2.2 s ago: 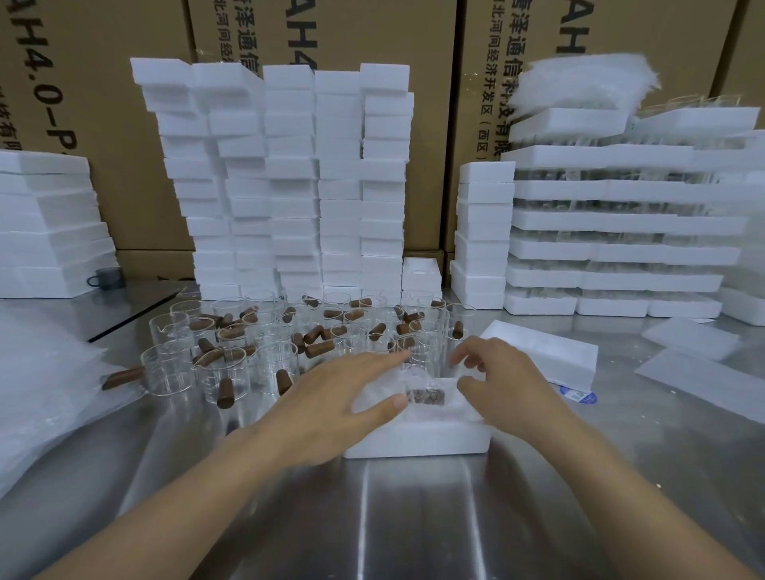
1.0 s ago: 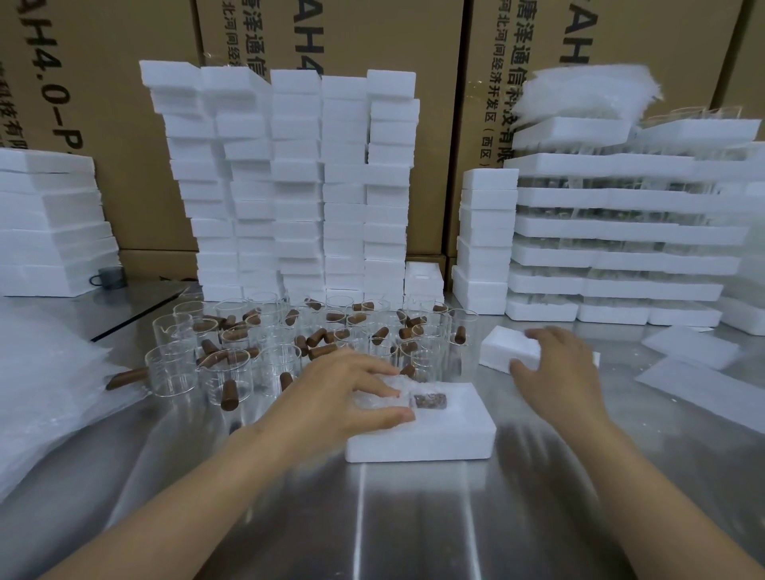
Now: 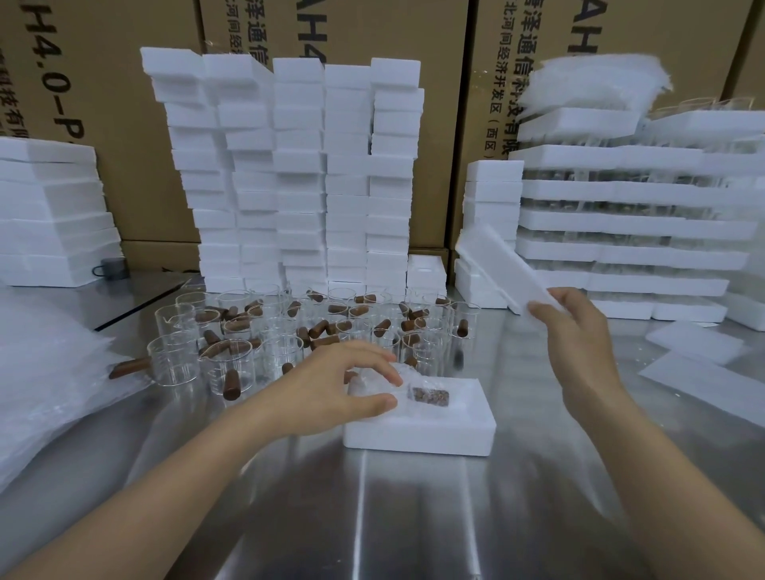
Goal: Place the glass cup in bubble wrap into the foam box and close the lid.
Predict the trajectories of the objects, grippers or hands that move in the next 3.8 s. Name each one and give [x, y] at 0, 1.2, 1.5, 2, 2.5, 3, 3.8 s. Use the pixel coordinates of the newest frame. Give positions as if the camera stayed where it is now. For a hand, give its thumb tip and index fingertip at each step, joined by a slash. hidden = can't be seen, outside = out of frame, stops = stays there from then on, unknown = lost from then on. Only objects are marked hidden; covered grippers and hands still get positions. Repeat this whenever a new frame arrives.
white foam box lid: [508, 273] [463, 272] [451, 274] [432, 313] [433, 361] [430, 371] [432, 379]
left hand: [395, 398]/[402, 381] [366, 401]/[360, 375] [373, 365]/[370, 337] [380, 319]/[359, 273] [376, 385]/[367, 329] [374, 407]/[371, 335] [383, 412]/[396, 339]
right hand: [534, 301]/[532, 302] [491, 301]/[500, 333] [497, 293]/[471, 309] [499, 287]/[483, 293] [477, 331]/[468, 344] [477, 342]/[473, 350] [462, 349]/[467, 360]

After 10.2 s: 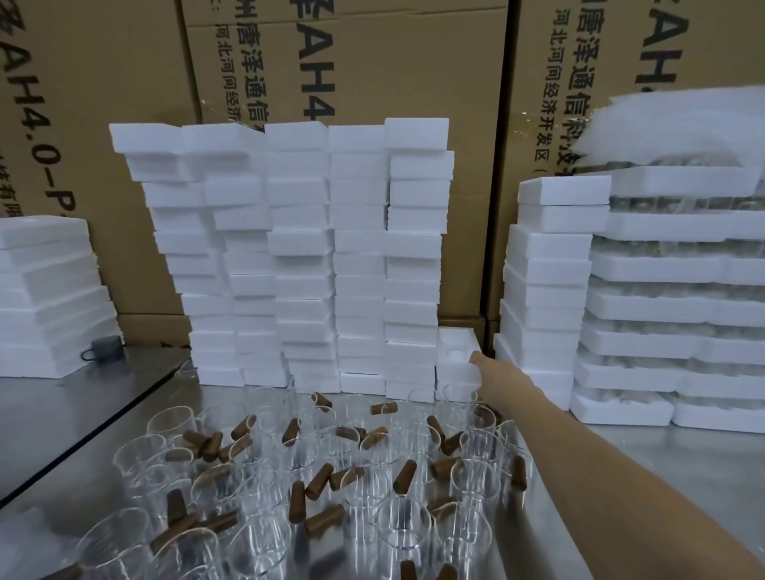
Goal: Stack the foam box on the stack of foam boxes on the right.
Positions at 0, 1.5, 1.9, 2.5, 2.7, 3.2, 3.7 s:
white foam box base: [458, 374] hidden hidden hidden [505, 391] outside outside
white foam box lid: [458, 346] hidden hidden hidden [529, 353] outside outside

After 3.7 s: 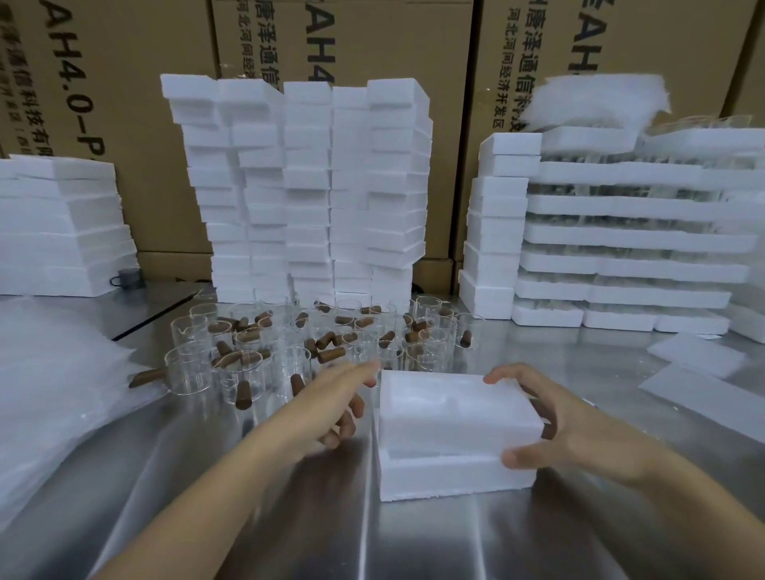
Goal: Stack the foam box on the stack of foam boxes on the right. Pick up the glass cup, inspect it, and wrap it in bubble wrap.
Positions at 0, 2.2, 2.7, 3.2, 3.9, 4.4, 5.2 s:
white foam box base: [454, 474] [519, 391] [519, 391] [519, 391] [521, 394] [512, 422] [498, 437]
white foam box lid: [459, 413] hidden [606, 377] stops
bubble wrap pouch: hidden hidden hidden hidden [364, 481] [339, 473] [339, 473]

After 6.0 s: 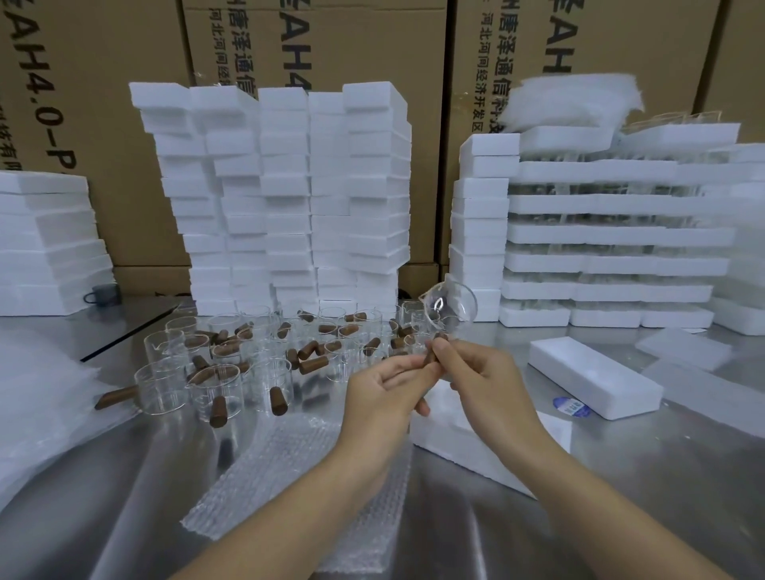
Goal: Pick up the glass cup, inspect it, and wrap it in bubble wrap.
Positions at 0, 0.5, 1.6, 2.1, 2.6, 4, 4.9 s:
glass cup with wooden handle: [448, 309] [435, 306] [418, 313] [427, 308] [421, 344] [426, 349] [414, 333]
left hand: [435, 363]/[433, 360] [434, 364]/[430, 354] [435, 363]/[431, 370] [431, 352]/[420, 336] [425, 365]/[403, 309] [427, 381]/[408, 323] [420, 355]/[413, 323]
right hand: [439, 336]/[424, 362] [435, 340]/[415, 353] [426, 348]/[408, 349] [440, 339]/[425, 342] [455, 345]/[447, 337] [435, 374]/[443, 309] [441, 361]/[424, 355]

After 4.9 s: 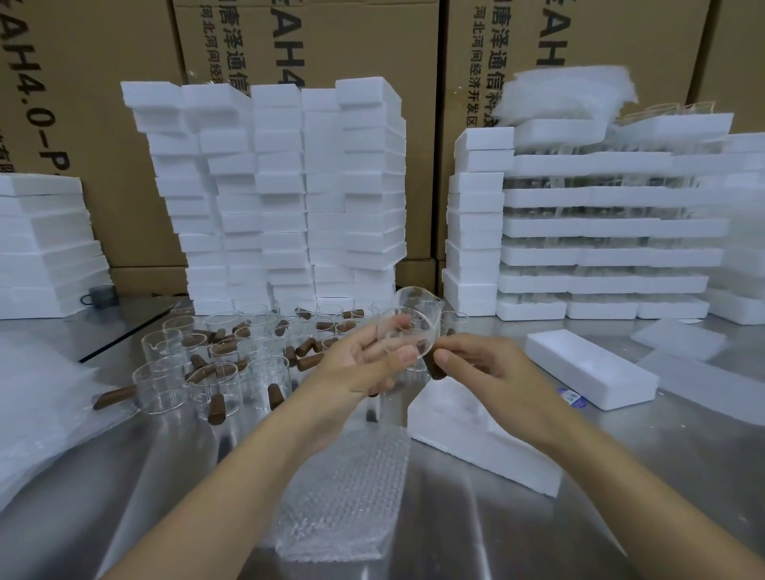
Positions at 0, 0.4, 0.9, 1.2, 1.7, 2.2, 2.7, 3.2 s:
bubble wrap pouch: [332, 493] [332, 493] [335, 462] [333, 426] [341, 423] [346, 437] [349, 448] [387, 374]
glass cup with wooden handle: [410, 328] [415, 346] [402, 340] [399, 346] [387, 377] [377, 401] [382, 416] [386, 369]
left hand: [416, 349]/[409, 318] [416, 392]/[390, 393] [391, 388]/[369, 407] [363, 337]/[352, 364] [369, 321]/[349, 360] [378, 327]/[350, 366] [431, 364]/[416, 390] [375, 313]/[361, 280]
right hand: [436, 355]/[420, 349] [440, 367]/[440, 390] [439, 352]/[434, 358] [441, 355]/[432, 361] [422, 380]/[420, 376] [410, 396]/[401, 390] [409, 413]/[401, 403] [420, 375]/[409, 380]

